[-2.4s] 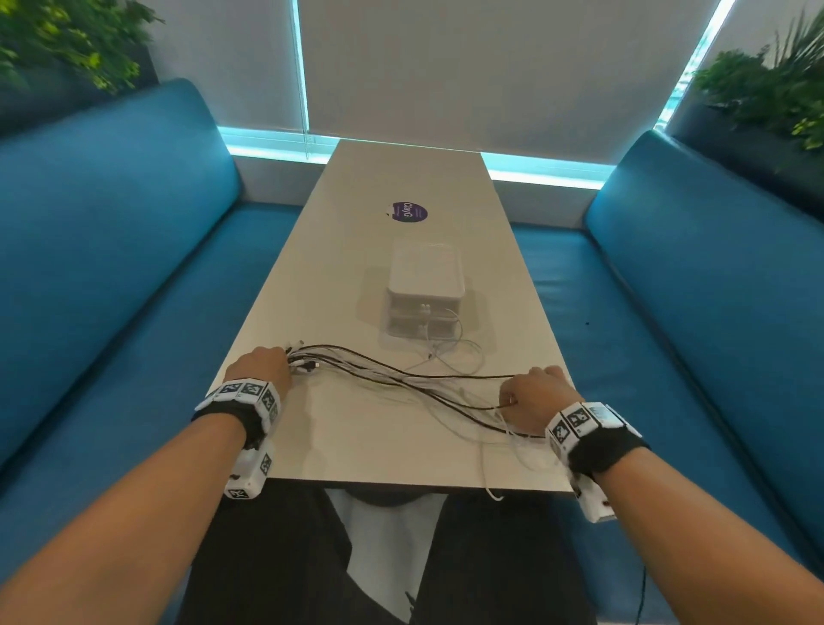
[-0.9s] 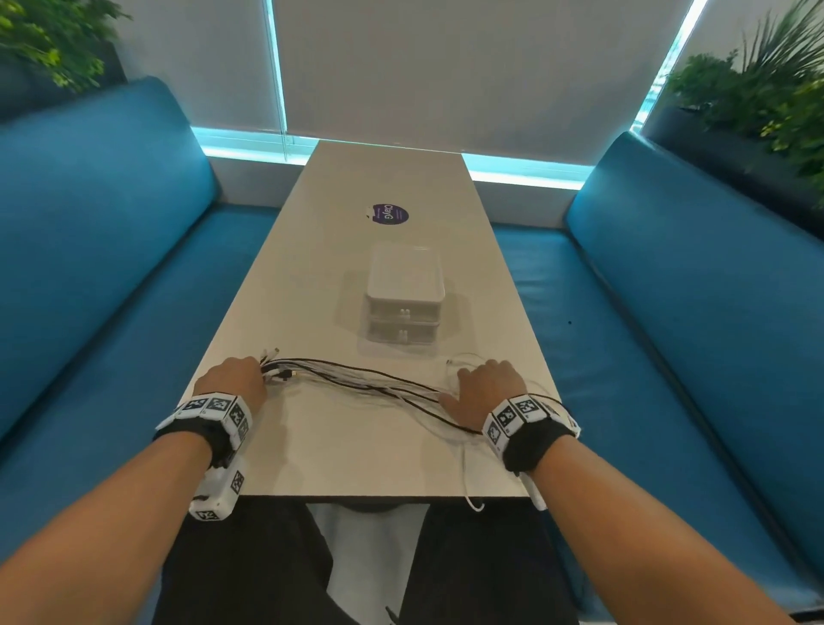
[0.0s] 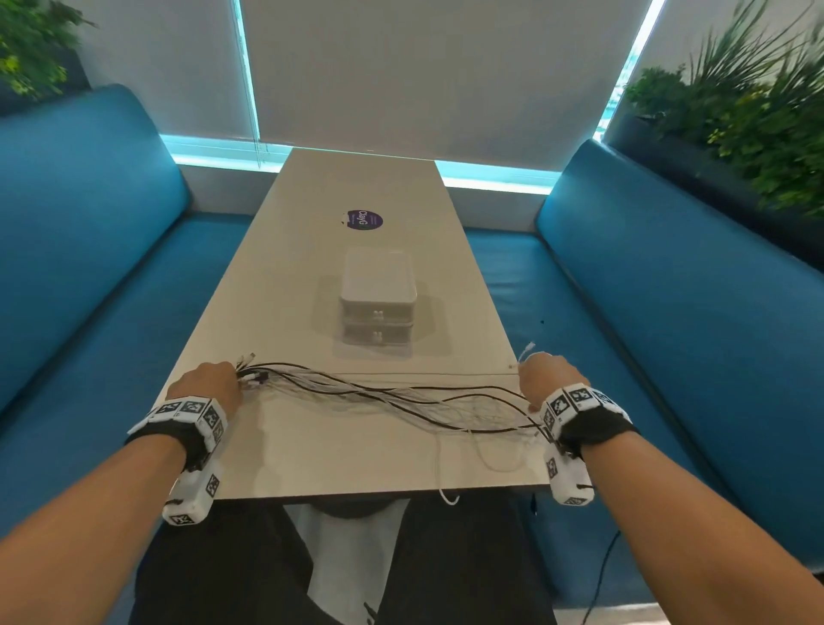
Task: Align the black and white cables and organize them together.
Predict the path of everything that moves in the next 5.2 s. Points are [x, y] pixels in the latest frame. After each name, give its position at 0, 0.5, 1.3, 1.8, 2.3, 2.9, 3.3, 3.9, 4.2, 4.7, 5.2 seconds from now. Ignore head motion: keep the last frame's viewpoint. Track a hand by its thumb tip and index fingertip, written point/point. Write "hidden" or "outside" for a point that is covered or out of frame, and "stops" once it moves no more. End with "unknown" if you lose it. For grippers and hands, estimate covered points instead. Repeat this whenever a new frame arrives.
bundle of black and white cables: [386, 394] [387, 393] [375, 391] [383, 386] [382, 385] [382, 383] [387, 385] [377, 384] [373, 386] [374, 384] [374, 377]
right hand: [533, 370]/[529, 377] [536, 390]/[535, 402] [461, 432]/[459, 410] [536, 387]/[526, 371] [532, 398]/[539, 399] [553, 397]/[536, 379] [553, 389]/[553, 393] [412, 439]/[433, 385] [466, 416]/[468, 383] [485, 395]/[482, 375] [508, 360]/[497, 360]

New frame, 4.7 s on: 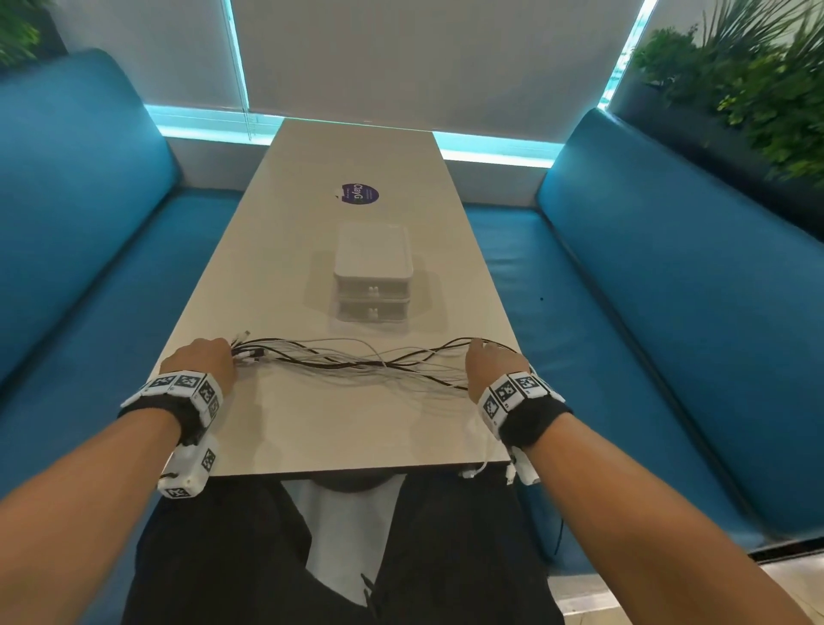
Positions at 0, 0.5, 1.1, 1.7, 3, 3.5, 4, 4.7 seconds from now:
bundle of black and white cables: [369, 361] [370, 353] [387, 366] [385, 364] [341, 340] [325, 323] [340, 334] [366, 349]
left hand: [222, 361]/[219, 369] [223, 359]/[219, 370] [220, 363]/[218, 370] [222, 361]/[219, 371] [355, 253]/[345, 292] [294, 208]/[286, 247] [105, 184]/[132, 232] [131, 215]/[149, 250]
right hand: [482, 372]/[480, 351] [506, 336]/[495, 336] [562, 384]/[561, 387] [495, 368]/[511, 358] [301, 360]/[315, 320] [328, 337]/[337, 354] [523, 377]/[525, 388] [564, 408]/[583, 406]

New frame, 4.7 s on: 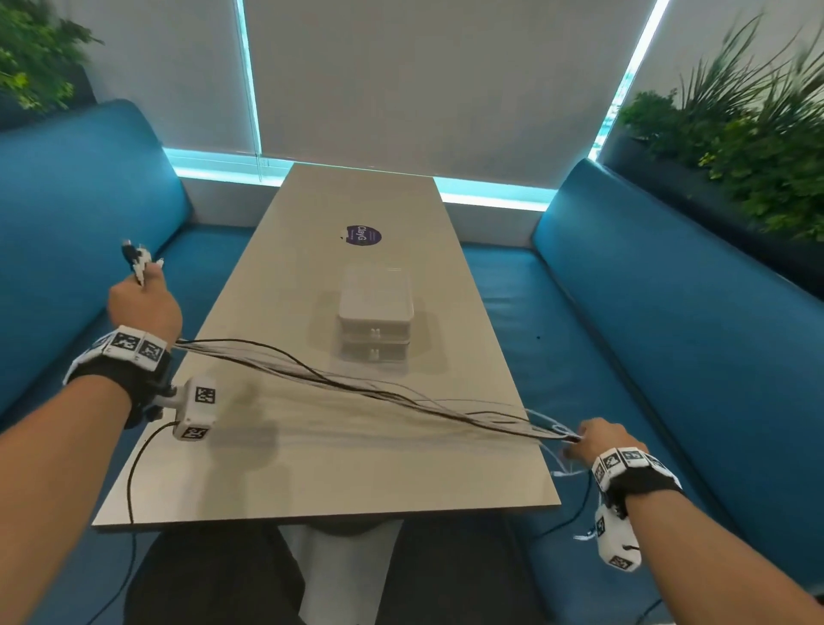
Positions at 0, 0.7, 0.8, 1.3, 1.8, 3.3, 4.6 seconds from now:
bundle of black and white cables: [367, 390] [372, 418] [372, 419] [376, 416] [381, 419] [382, 425] [316, 387]
left hand: [152, 262]/[165, 293] [219, 314]/[206, 335] [222, 317]/[208, 336] [228, 316]/[216, 336] [238, 321]/[227, 335] [262, 389]/[255, 400] [270, 318]/[275, 335]
right hand: [561, 452]/[581, 450] [555, 475]/[559, 430] [555, 468]/[553, 419] [554, 413]/[552, 411] [560, 428]/[545, 395] [598, 438]/[600, 436] [344, 384]/[351, 415]

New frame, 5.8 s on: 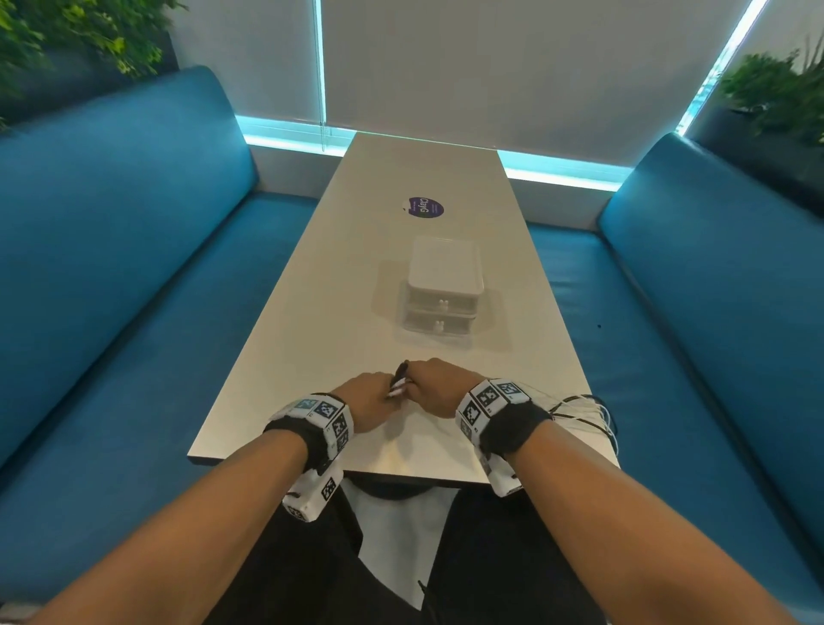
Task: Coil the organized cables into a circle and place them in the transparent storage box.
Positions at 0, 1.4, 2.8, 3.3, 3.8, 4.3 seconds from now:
bundle of black and white cables: [400, 380] [407, 341] [390, 346] [392, 344] [425, 354] [439, 368]
left hand: [403, 399]/[394, 398] [379, 326]/[358, 341] [394, 308]/[413, 340] [404, 294]/[395, 322] [446, 344]/[428, 362] [436, 382]/[419, 377]
right hand: [405, 385]/[406, 385] [432, 369]/[444, 375] [398, 371]/[409, 384] [425, 386]/[448, 395] [445, 372]/[468, 371] [442, 369]/[463, 370]

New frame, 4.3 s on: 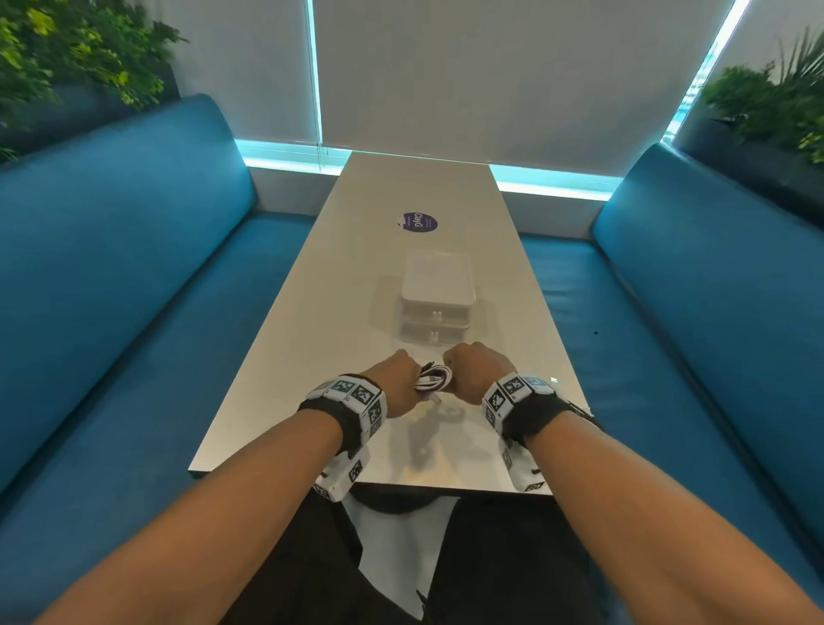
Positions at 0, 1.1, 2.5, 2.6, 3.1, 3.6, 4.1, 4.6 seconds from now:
bundle of black and white cables: [433, 378] [398, 340] [365, 329] [362, 326] [357, 311] [411, 361] [416, 350] [400, 332]
left hand: [430, 392]/[414, 387] [381, 348]/[371, 348] [382, 307]/[381, 331] [375, 302]/[377, 324] [371, 285]/[370, 305] [437, 384]/[422, 371] [404, 367]/[400, 359] [411, 346]/[400, 351]
right hand: [436, 379]/[456, 379] [440, 367]/[450, 370] [404, 387]/[417, 398] [405, 385]/[423, 401] [423, 381]/[434, 381] [431, 375]/[429, 370] [428, 375]/[415, 363] [436, 371]/[437, 375]

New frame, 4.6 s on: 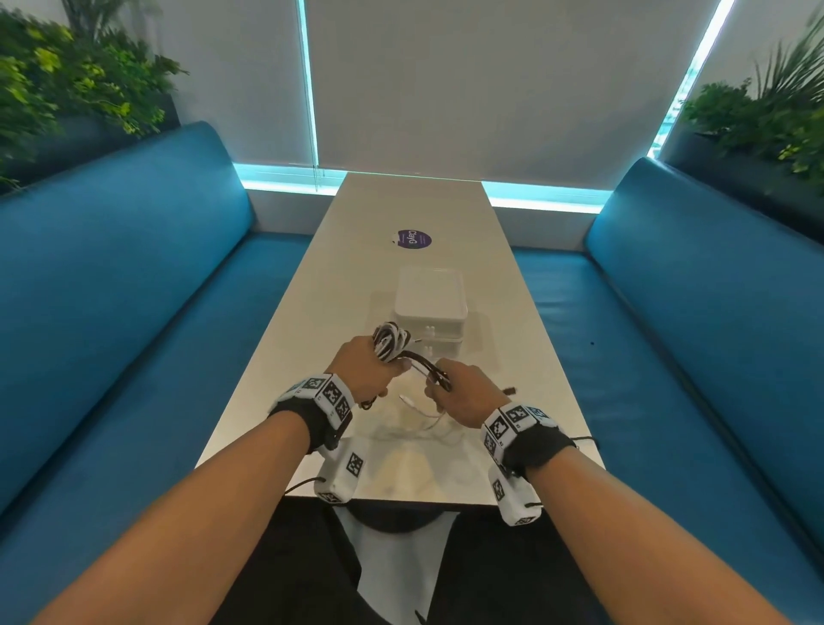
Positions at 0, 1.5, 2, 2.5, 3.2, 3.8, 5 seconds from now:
bundle of black and white cables: [393, 348] [362, 333] [399, 368] [406, 375] [399, 377] [380, 354] [375, 347]
left hand: [403, 361]/[393, 366] [385, 316]/[380, 334] [425, 402]/[410, 387] [408, 417]/[406, 397] [401, 402]/[395, 403] [405, 352]/[401, 360] [396, 353]/[386, 367]
right hand: [429, 385]/[430, 389] [384, 374]/[398, 388] [399, 410]/[401, 403] [403, 413]/[406, 402] [431, 385]/[431, 395] [423, 370]/[417, 384] [416, 413]/[422, 431]

